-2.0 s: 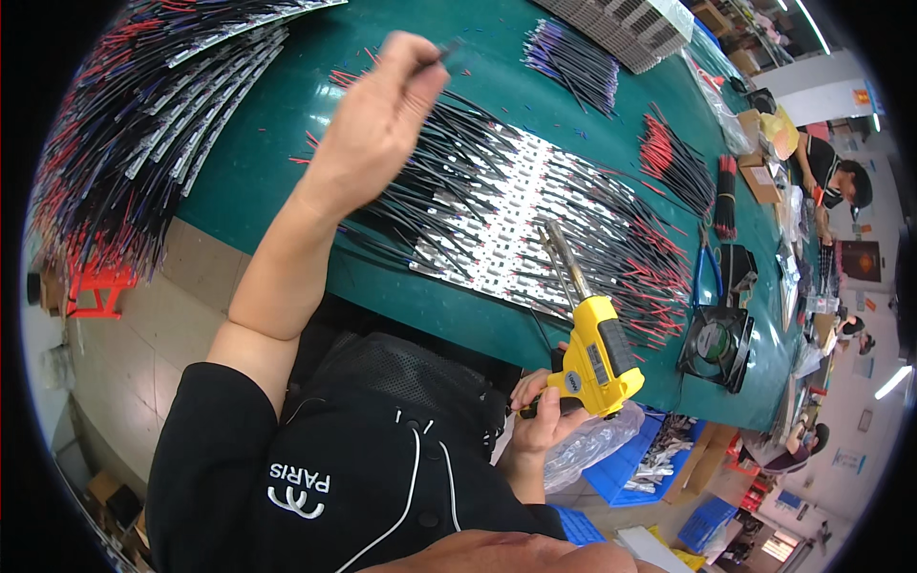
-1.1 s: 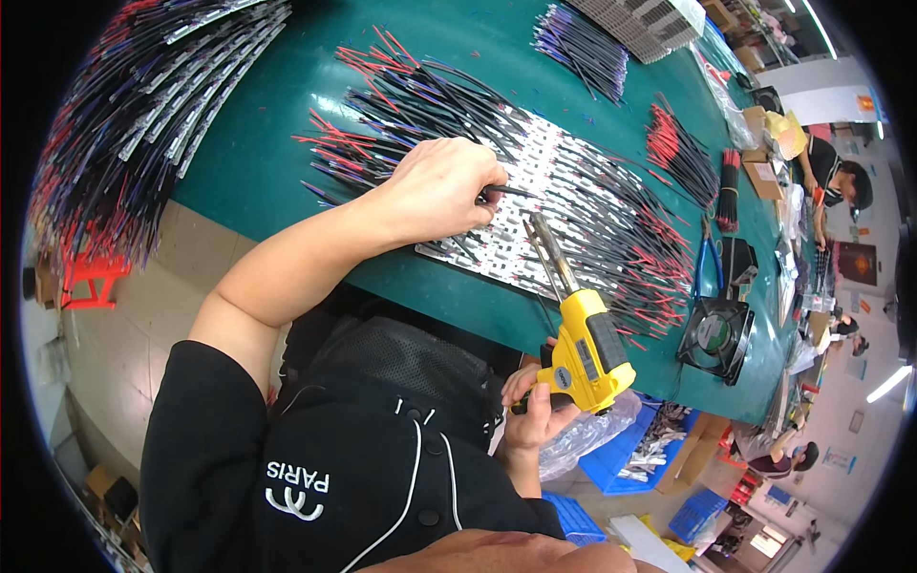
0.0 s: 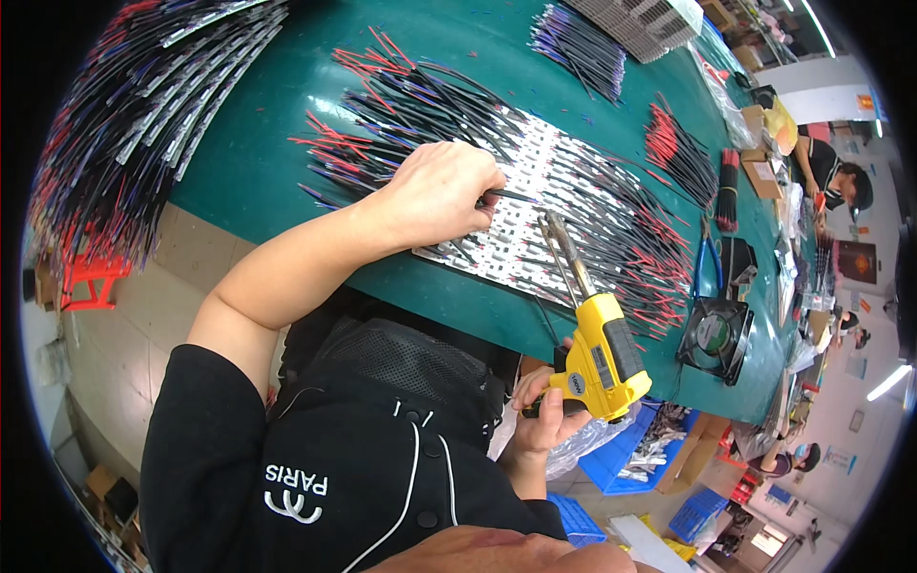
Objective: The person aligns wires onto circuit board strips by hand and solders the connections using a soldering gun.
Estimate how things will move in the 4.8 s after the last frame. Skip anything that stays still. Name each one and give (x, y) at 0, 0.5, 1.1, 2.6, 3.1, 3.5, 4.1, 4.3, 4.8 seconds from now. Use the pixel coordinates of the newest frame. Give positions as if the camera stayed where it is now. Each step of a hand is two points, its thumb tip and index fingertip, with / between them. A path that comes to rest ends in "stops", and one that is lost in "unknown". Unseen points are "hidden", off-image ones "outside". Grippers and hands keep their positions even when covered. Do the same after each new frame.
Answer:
yellow soldering gun: (600, 344) (572, 339) (574, 339) (562, 356) (554, 352) (579, 358) (561, 357) (557, 357) (559, 365)
small bunch of black wires with purple tips: (502, 193) (500, 192) (502, 195) (495, 201) (496, 202) (497, 203) (496, 204) (499, 215) (502, 222)
left hand: (478, 214)/(478, 200) (481, 213)/(481, 200) (479, 217)/(481, 200) (474, 224)/(474, 210) (474, 226)/(472, 214) stops
right hand: (555, 387)/(583, 345) (524, 388)/(552, 352) (530, 383)/(546, 352) (524, 397)/(536, 369) (511, 395)/(527, 369) (533, 399)/(558, 357) (522, 402)/(531, 377) (515, 399)/(527, 375) (508, 404)/(525, 371)

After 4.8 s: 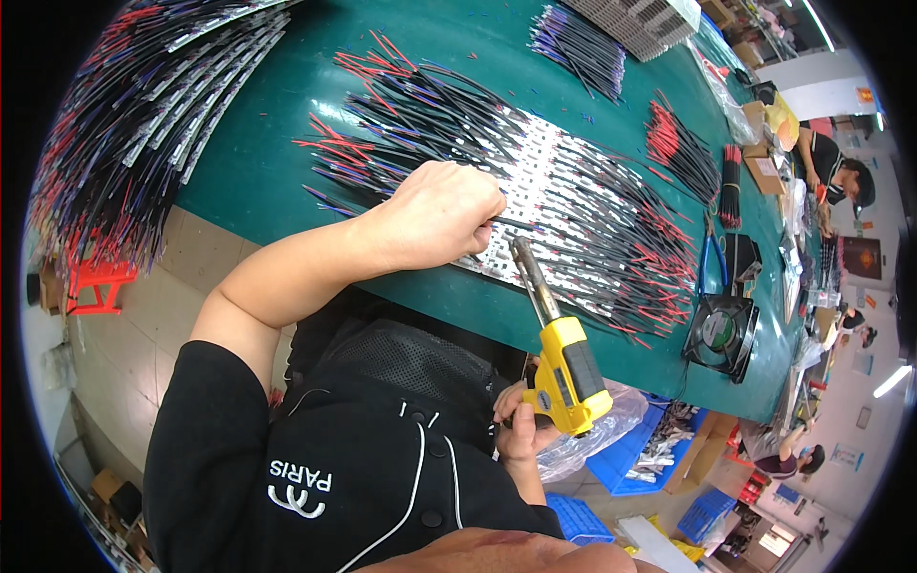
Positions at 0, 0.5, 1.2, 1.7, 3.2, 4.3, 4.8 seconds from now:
yellow soldering gun: (565, 362) (567, 356) (600, 356) (608, 364) (580, 371) (581, 373) (568, 375)
small bunch of black wires with purple tips: (504, 221) (505, 219) (491, 178) (481, 226) (495, 225) hidden (495, 225)
left hand: (481, 228)/(473, 218) (482, 226)/(476, 217) (487, 183)/(501, 178) (488, 234)/(496, 222) (478, 246)/(475, 231) unknown
right hand: (514, 402)/(531, 369) (526, 400)/(537, 374) (558, 400)/(565, 354) (565, 407)/(568, 360) (531, 413)/(565, 372) (539, 415)/(554, 376) (530, 418)/(538, 392)

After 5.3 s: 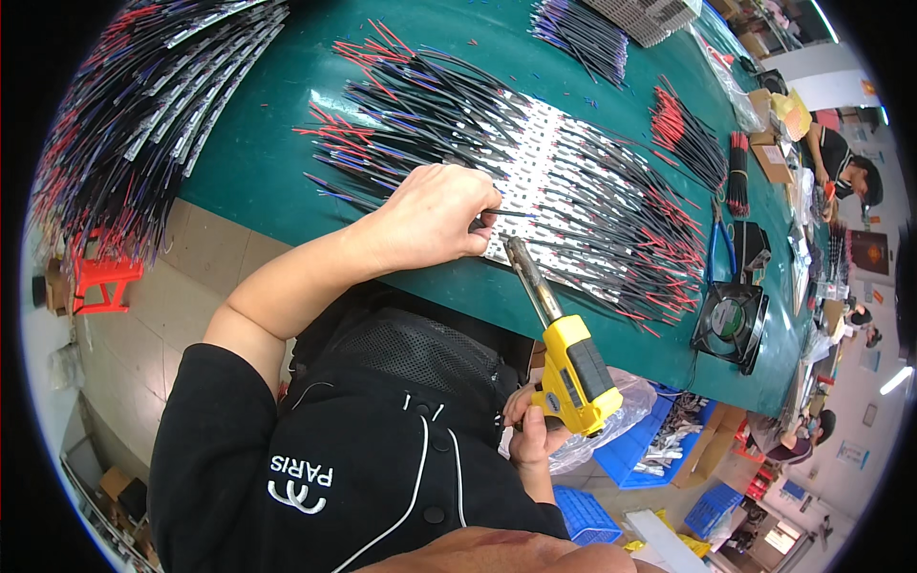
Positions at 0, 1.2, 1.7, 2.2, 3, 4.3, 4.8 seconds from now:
yellow soldering gun: (573, 362) (589, 358) (604, 364) (597, 374) (566, 370) (564, 374) (580, 383)
small bunch of black wires with purple tips: (497, 211) (497, 211) (480, 225) (462, 240) (486, 247) hidden hidden
left hand: (476, 235)/(474, 220) (477, 236)/(477, 219) (462, 149)/(477, 141) (473, 249)/(470, 241) (476, 250)/(472, 239) (475, 251)/(472, 237) (484, 249)/(480, 240)
right hand: (528, 406)/(552, 367) (545, 402)/(567, 357) (560, 406)/(569, 359) (550, 415)/(563, 368) (519, 414)/(537, 381) (520, 419)/(543, 381) (533, 425)/(554, 382)

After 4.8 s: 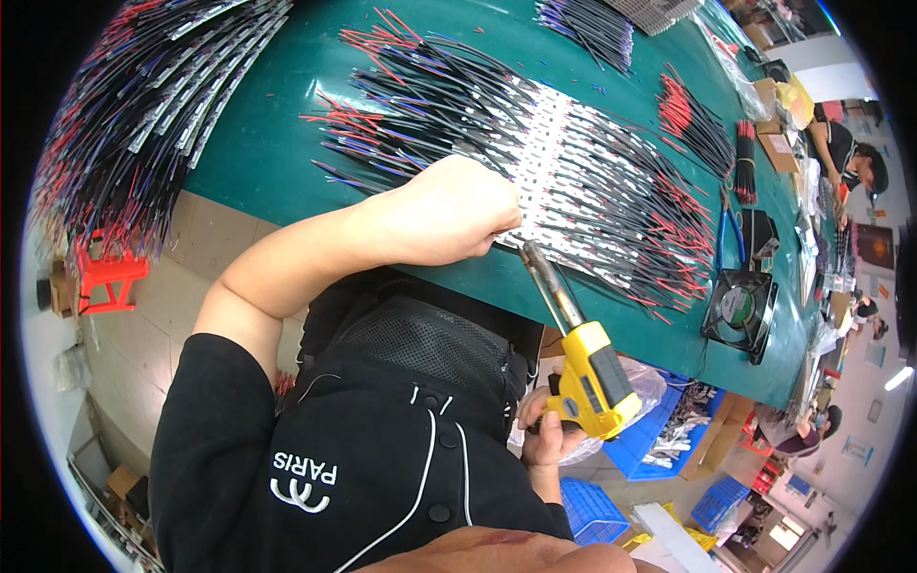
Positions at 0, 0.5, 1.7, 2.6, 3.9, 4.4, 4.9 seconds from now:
yellow soldering gun: (590, 368) (681, 388) (730, 338) (725, 327) stops
thick bunch of black wires with purple tips: hidden hidden hidden (553, 14) (596, 104) (615, 102) (599, 139)
left hand: (492, 233)/(488, 224) (455, 218)/(455, 206) (574, 45)/(588, 44) outside (576, 129)/(605, 96) (600, 125)/(604, 109) (560, 185)/(590, 139)
right hand: (544, 411)/(565, 367) (630, 423)/(644, 376) (700, 352)/(709, 317) (696, 344)/(700, 310) (699, 344)/(703, 308) (703, 343)/(684, 324) (699, 343)/(675, 332)

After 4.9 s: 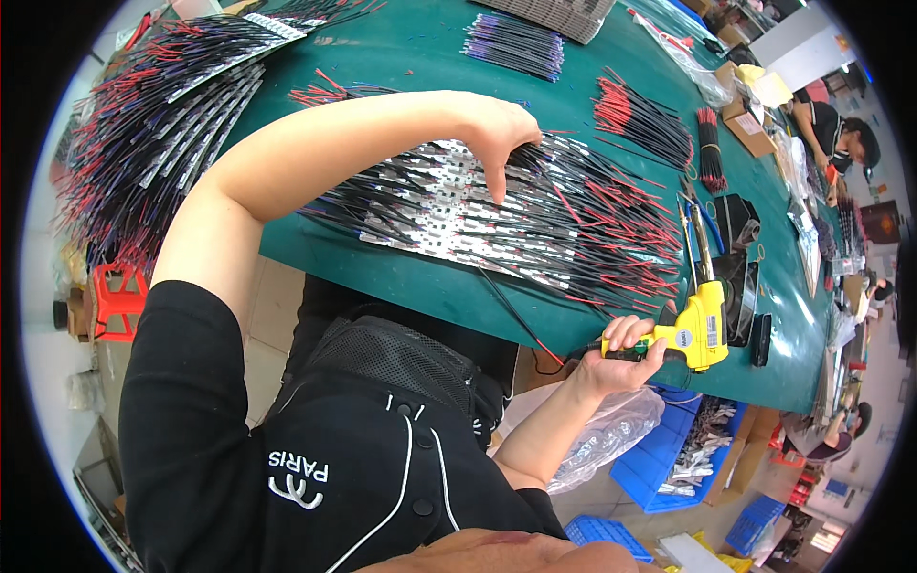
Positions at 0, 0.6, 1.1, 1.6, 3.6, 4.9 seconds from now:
thick bunch of black wires with purple tips: (527, 148) (529, 128) (369, 95) (282, 48) (472, 179) (436, 101)
left hand: (492, 197)/(522, 150) (517, 153)/(536, 124) (396, 114)/(386, 107) (289, 52)/(285, 32) (479, 194)/(507, 152) (454, 113)/(441, 91)
right hand: (669, 342)/(640, 334) (670, 343)/(663, 306) (670, 342)/(654, 312) (668, 341)/(671, 304) (668, 340)/(671, 302) (676, 338)/(643, 339)

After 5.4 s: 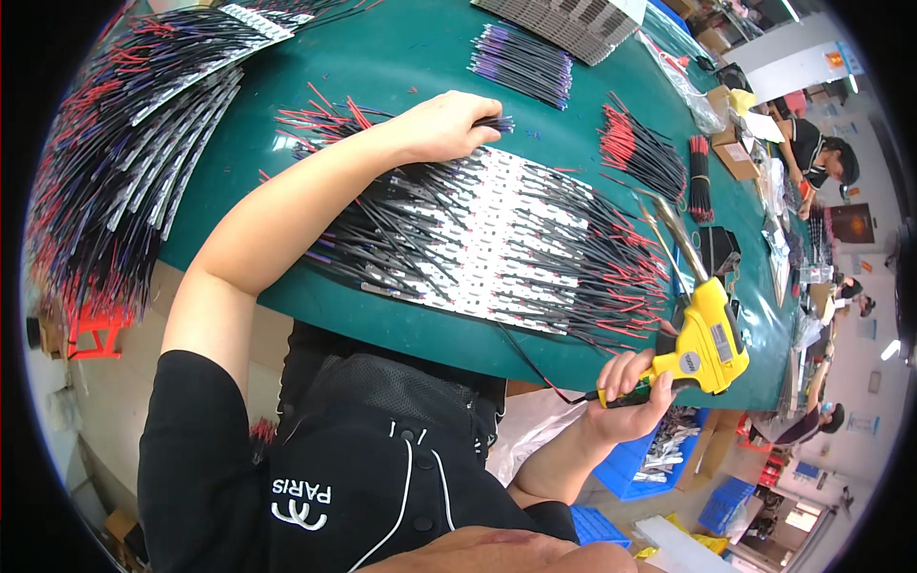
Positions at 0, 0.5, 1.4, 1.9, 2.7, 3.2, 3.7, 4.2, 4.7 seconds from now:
yellow soldering gun: (708, 327) (630, 231) (608, 249) (596, 241) (602, 239) (587, 236) stops
thick bunch of black wires with purple tips: (487, 125) (489, 129) (487, 127) (492, 125) (496, 97) (498, 121) (497, 117) (510, 116) (514, 118)
left hand: (497, 135)/(492, 117) (497, 141)/(487, 131) (492, 137)/(489, 126) (488, 148)/(478, 134) (491, 130)/(488, 128) (485, 151)/(481, 142) stops
right hand: (673, 372)/(670, 323) (594, 277)/(596, 246) (570, 294)/(575, 262) (559, 287)/(566, 257) (566, 286)/(570, 255) (552, 286)/(557, 264) (550, 287)/(551, 273) (553, 286)/(549, 273) (543, 286)/(547, 263)

